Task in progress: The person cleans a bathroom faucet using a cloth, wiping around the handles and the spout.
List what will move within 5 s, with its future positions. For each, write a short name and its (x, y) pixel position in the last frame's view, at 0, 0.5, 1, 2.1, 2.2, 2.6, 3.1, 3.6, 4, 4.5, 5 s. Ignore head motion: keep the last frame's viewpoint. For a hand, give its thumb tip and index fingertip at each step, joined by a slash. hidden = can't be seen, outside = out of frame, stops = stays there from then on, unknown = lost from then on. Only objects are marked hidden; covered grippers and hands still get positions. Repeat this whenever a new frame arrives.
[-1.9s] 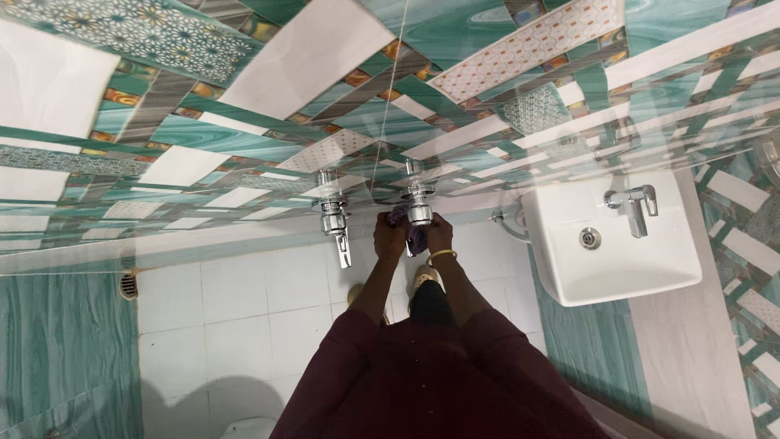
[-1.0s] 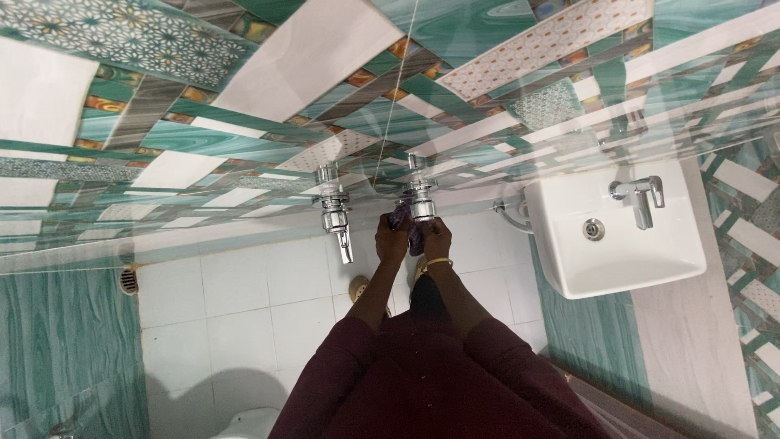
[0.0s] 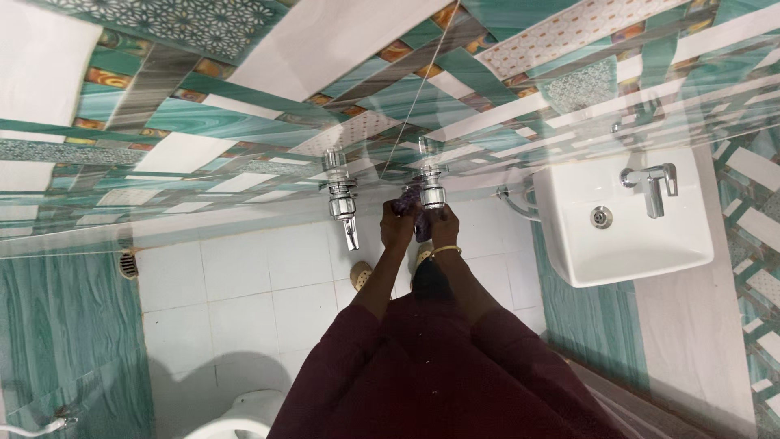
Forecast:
purple checked cloth: (413, 210) (413, 212) (413, 208) (415, 208) (414, 216) (426, 221) (416, 210) (418, 219) stops
left hand: (419, 206)/(398, 204) (418, 210)/(395, 205) (413, 203)/(395, 200) (418, 203)/(396, 200) (416, 214)/(403, 207) (417, 220)/(394, 203) (425, 209)/(416, 217) (426, 217)/(414, 228) (420, 216)/(414, 222) (423, 218)/(413, 226) (424, 219)/(411, 228)
right hand: (430, 207)/(430, 201) (429, 208)/(429, 202) (432, 206)/(431, 198) (432, 204)/(432, 197) (430, 211)/(432, 204) (443, 221)/(453, 213) (429, 212)/(431, 213) (427, 217)/(428, 219) stops

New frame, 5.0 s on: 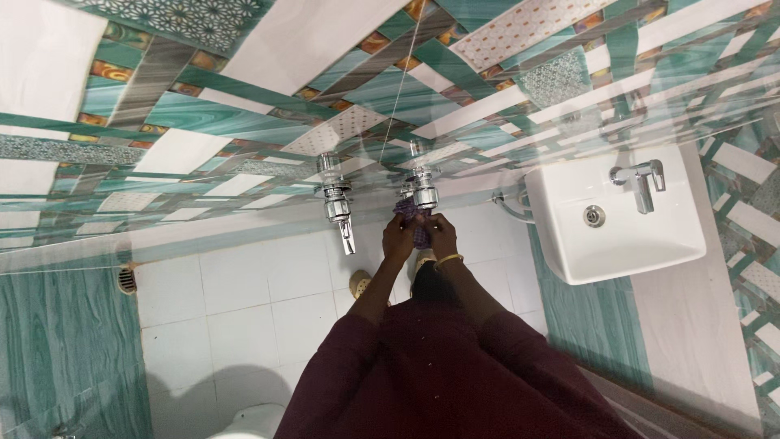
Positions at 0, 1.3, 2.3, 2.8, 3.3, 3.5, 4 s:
left hand: (420, 217)/(408, 228) (418, 213)/(411, 218) (413, 234)/(409, 235) (411, 226)/(403, 221) (407, 224)/(396, 214) (404, 231)/(403, 220) (400, 227)/(403, 219)
right hand: (421, 218)/(425, 220) (423, 215)/(425, 219) (421, 235)/(425, 237) (422, 224)/(424, 217) (428, 217)/(422, 207) (422, 227)/(420, 217) (422, 226)/(421, 216)

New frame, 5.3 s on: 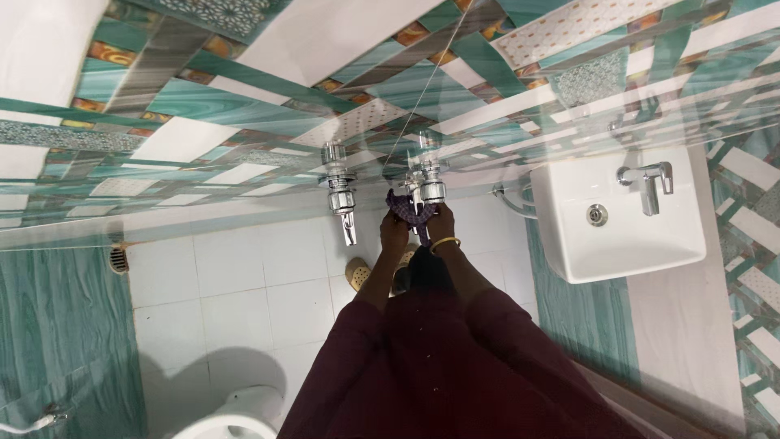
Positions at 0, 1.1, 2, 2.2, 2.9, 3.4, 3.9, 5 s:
right hand: (427, 211)/(426, 203) (431, 213)/(428, 202) (426, 223)/(425, 207) (426, 224)/(427, 210) (426, 216)/(425, 208) (425, 214)/(426, 205) (425, 227)/(424, 215) (430, 226)/(425, 212)

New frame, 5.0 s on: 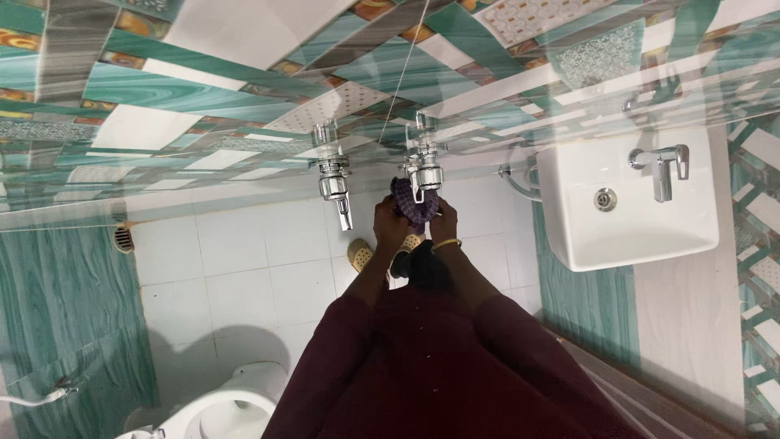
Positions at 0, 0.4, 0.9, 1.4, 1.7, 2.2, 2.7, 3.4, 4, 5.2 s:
left hand: (408, 213)/(404, 199) (405, 216)/(404, 209) (406, 208)/(404, 206) (407, 206)/(400, 193) (410, 197)/(401, 187) (405, 202)/(400, 188) (407, 202)/(400, 191) (408, 205)/(403, 191) (411, 215)/(408, 195) (405, 208)/(400, 182)

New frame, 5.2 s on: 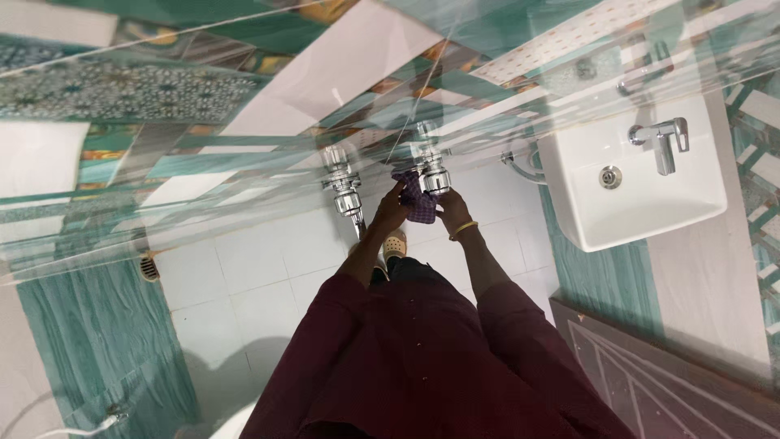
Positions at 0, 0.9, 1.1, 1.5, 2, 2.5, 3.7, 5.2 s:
purple checked cloth: (417, 200) (420, 197) (423, 207) (419, 205) (420, 208) (421, 209) (419, 209) (433, 217)
left hand: (412, 205)/(405, 181) (421, 190)/(420, 187) (421, 197)/(421, 192) (419, 195)/(411, 192) (414, 206)/(411, 195) (413, 202)/(410, 196) (415, 198)/(412, 195) (432, 218)/(423, 208)
right hand: (434, 203)/(430, 191) (433, 184)/(427, 188) (442, 194)/(429, 196) (433, 200)/(427, 197) (431, 201)/(428, 199) (432, 202)/(429, 203) (433, 195)/(432, 184) (441, 213)/(439, 207)

